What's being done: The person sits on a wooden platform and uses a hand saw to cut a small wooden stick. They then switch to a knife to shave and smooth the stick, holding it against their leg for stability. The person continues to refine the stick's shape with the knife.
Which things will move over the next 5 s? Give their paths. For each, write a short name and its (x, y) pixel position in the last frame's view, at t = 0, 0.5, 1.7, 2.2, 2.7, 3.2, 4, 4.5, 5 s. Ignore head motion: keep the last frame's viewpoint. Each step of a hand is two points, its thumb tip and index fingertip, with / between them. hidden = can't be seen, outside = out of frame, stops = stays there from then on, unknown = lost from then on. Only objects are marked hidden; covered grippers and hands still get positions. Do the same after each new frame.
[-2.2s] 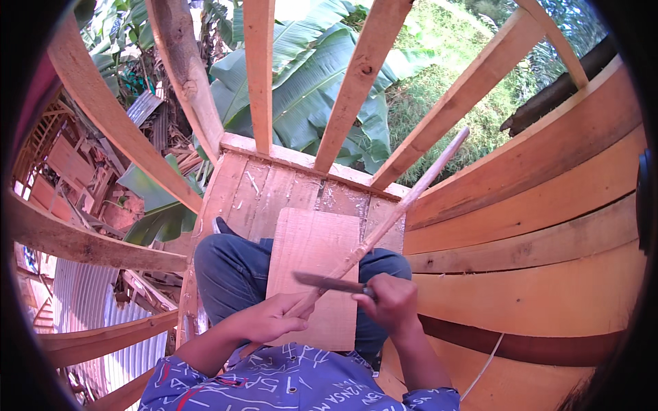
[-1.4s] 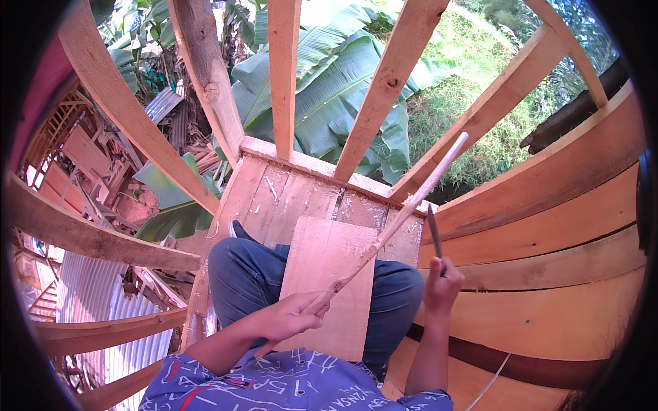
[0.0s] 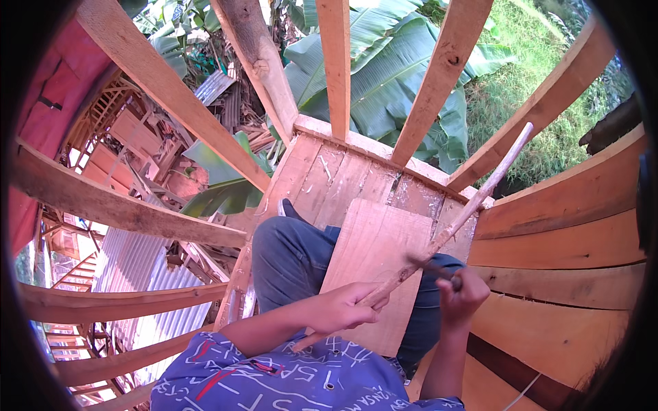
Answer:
long flat wooden stick: (427, 254) (425, 228) (357, 227) (335, 283) (339, 290) (336, 286) (332, 283) stops
steel knife with dark handle: (438, 271) (426, 270) (457, 270) (385, 268) (441, 236) (378, 285) (361, 285) (343, 291) (350, 289)
left hand: (372, 319)/(373, 314) (384, 320)/(376, 305) (283, 310)/(283, 300) (285, 324)/(271, 317) (285, 324)/(273, 317) (284, 322)/(273, 316) (281, 318)/(272, 316) (283, 317)/(273, 316) (294, 321)/(275, 314)
right hand: (455, 270)/(468, 284) (424, 291)/(408, 306) (440, 284)/(426, 297) (390, 282)/(406, 290) (436, 253)/(446, 270) (381, 293)/(400, 305) (375, 284)/(392, 294) (354, 296)/(373, 302) (361, 295)/(382, 301)

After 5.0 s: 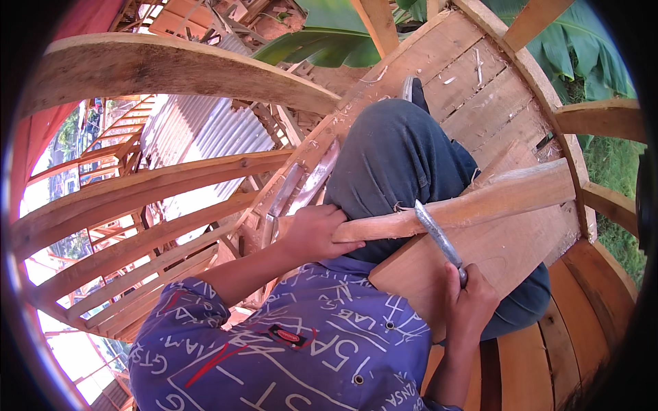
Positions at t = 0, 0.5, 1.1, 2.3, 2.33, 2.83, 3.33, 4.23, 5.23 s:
steel knife with dark handle: (446, 248) (542, 247) (455, 237) (449, 236) (446, 233) (477, 222) (523, 214) (519, 217) (558, 208)
right hand: (456, 266)/(470, 285) (528, 269)/(523, 287) (465, 258)/(481, 276) (464, 255)/(477, 274) (454, 255)/(469, 273) (470, 244)/(484, 261) (509, 239)/(514, 260) (509, 239)/(508, 258) (546, 229)/(541, 238)

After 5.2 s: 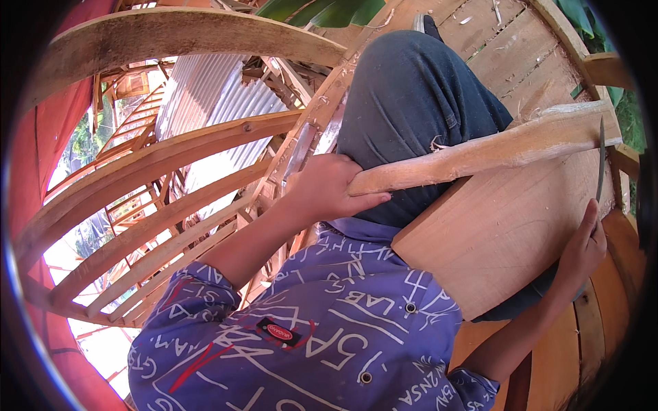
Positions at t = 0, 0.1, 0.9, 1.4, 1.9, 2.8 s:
steel knife with dark handle: (601, 177) (607, 186) (565, 184) (556, 187) (551, 195) hidden
right hand: (590, 200)/(582, 210) (596, 212)/(585, 222) (551, 213)/(552, 238) (554, 212)/(552, 237) (554, 220)/(549, 244) (597, 244)/(573, 268)

